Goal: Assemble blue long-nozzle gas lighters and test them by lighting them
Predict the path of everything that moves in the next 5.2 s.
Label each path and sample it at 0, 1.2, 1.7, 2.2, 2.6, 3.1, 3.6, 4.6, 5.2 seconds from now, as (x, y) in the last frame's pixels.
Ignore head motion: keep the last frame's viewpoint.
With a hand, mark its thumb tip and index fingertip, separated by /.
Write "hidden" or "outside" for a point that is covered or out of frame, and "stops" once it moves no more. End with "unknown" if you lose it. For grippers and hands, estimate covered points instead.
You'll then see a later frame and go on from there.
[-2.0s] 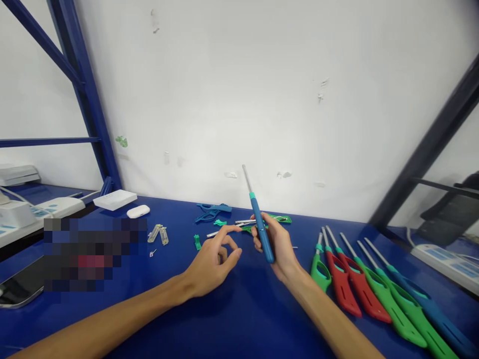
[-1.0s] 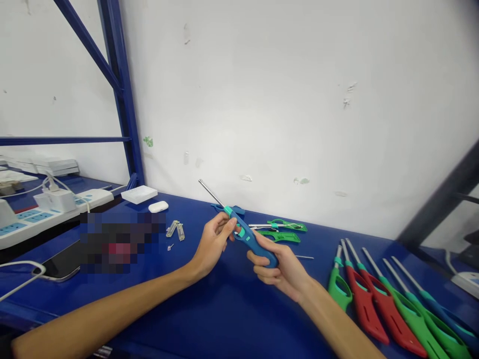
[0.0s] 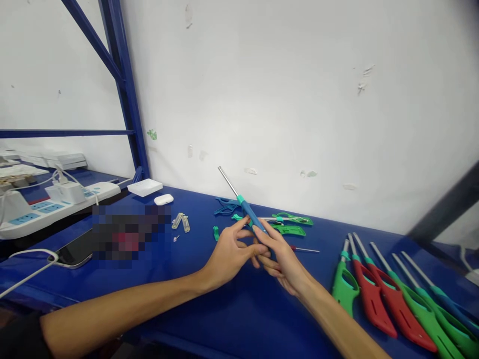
blue long-nozzle gas lighter: (252, 214) (257, 212) (239, 203) (246, 201) (249, 205) (253, 206) (261, 210) (323, 274) (323, 274)
left hand: (271, 249)/(260, 220) (271, 258)/(255, 212) (254, 234)/(247, 206) (254, 233)/(247, 207) (252, 225)/(252, 222) (254, 228)/(253, 226) (258, 236)/(256, 218) (321, 254)/(316, 240) (227, 199)/(224, 192)
right hand: (253, 229)/(247, 234) (261, 220)/(251, 225) (265, 219)/(259, 217) (261, 220)/(257, 218) (257, 225)/(253, 224) (250, 230)/(250, 227) (238, 261)/(240, 250) (226, 290)/(228, 278) (287, 215)/(291, 208)

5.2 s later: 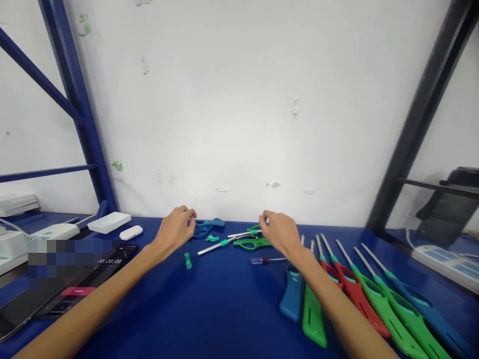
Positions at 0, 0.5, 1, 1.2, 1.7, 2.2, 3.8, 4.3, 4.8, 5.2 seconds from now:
blue lighter shell half: (210, 223) (215, 224) (219, 219) (231, 260) (226, 273) stops
blue lighter shell half: (202, 231) (202, 231) (202, 231) (202, 231) (202, 231) (206, 228) (271, 332) stops
left hand: (199, 222)/(196, 215) (214, 227)/(213, 221) (222, 231)/(221, 226) (232, 263)/(232, 259) (219, 241)/(219, 235) (201, 236)/(199, 228) (245, 339)/(246, 315) (247, 331)/(244, 315) (213, 252)/(212, 241) (213, 248)/(211, 237)
right hand: (259, 229)/(262, 221) (276, 228)/(279, 222) (268, 229)/(271, 223) (263, 231)/(267, 224) (260, 229)/(264, 223) (271, 217)/(277, 214) (254, 247)/(253, 238) unknown

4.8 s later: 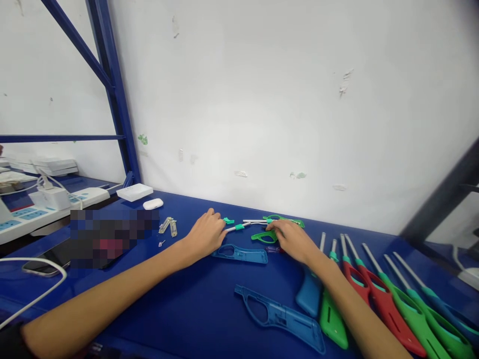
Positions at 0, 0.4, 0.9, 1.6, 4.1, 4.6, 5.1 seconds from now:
blue lighter shell half: (281, 317) (281, 317) (281, 317) (281, 317) hidden (269, 314) (267, 311)
metal nozzle with teal collar and wired igniter: (241, 226) (243, 218) (252, 210) (243, 218) (236, 270) (230, 276) (234, 278)
left hand: (228, 232)/(227, 222) (228, 228)/(227, 218) (232, 224)/(231, 214) (232, 227)/(231, 216) (225, 277)/(232, 277) (225, 281)/(235, 273) (226, 279)/(226, 283)
right hand: (266, 235)/(266, 227) (270, 226)/(271, 216) (274, 217)/(277, 209) (270, 224)/(270, 217) unknown

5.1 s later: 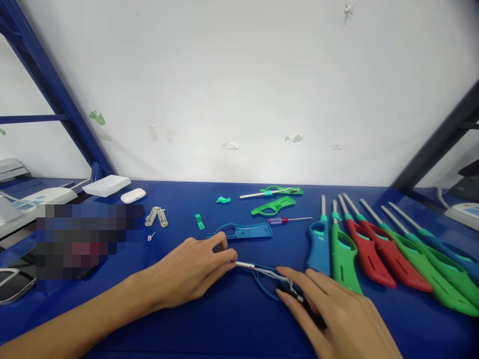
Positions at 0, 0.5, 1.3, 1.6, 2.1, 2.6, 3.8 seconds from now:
blue lighter shell half: (278, 284) (276, 285) (291, 286) (288, 286) (282, 291) (287, 294) (287, 293)
metal nozzle with teal collar and wired igniter: (239, 263) (240, 264) (250, 261) (249, 260) (244, 267) (247, 271) (245, 271)
left hand: (231, 263)/(232, 266) (227, 262)/(227, 268) (234, 266)/(254, 260) (263, 271)/(271, 271) (261, 274)/(261, 277) (262, 277)/(260, 277) (258, 271)/(272, 281)
right hand: (294, 290)/(279, 269) (289, 291)/(277, 270) (317, 273)/(302, 270) (298, 281)/(299, 280) (297, 290)/(299, 296) (301, 283)/(301, 285) (303, 287)/(295, 289)

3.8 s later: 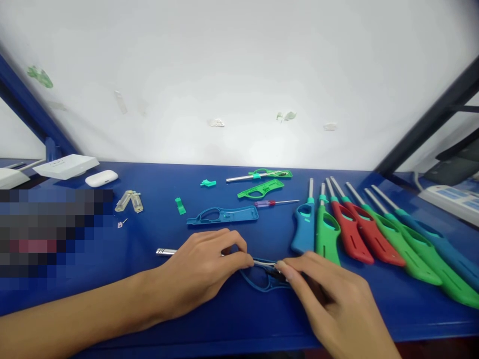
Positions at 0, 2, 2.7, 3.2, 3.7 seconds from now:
metal nozzle with teal collar and wired igniter: (225, 256) hidden hidden (221, 260) (212, 258)
small green plastic trigger: (180, 205) hidden (194, 194) (231, 241) (233, 256)
left hand: (239, 257)/(253, 266) (218, 217)/(222, 214) (201, 199)/(204, 191) (237, 251)/(242, 239) (242, 261)/(251, 252)

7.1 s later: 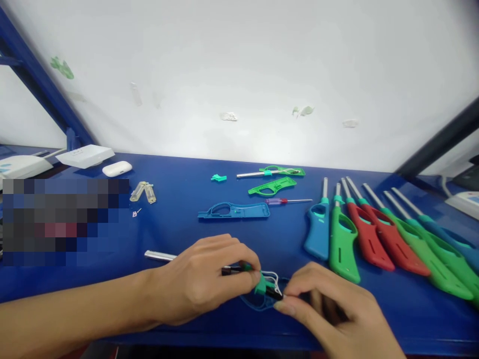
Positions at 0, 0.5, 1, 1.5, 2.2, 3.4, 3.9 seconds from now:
left hand: (251, 277)/(256, 286) (252, 273)/(259, 280) (249, 278)/(258, 285) (249, 274)/(256, 285) (249, 277)/(251, 292) (256, 276)/(264, 280) (255, 282)/(268, 282)
right hand: (274, 295)/(288, 306) (275, 293)/(286, 304) (276, 290)/(287, 299) (278, 287)/(288, 299) (278, 285)/(290, 300) (276, 301)/(286, 312) (278, 300)/(284, 306)

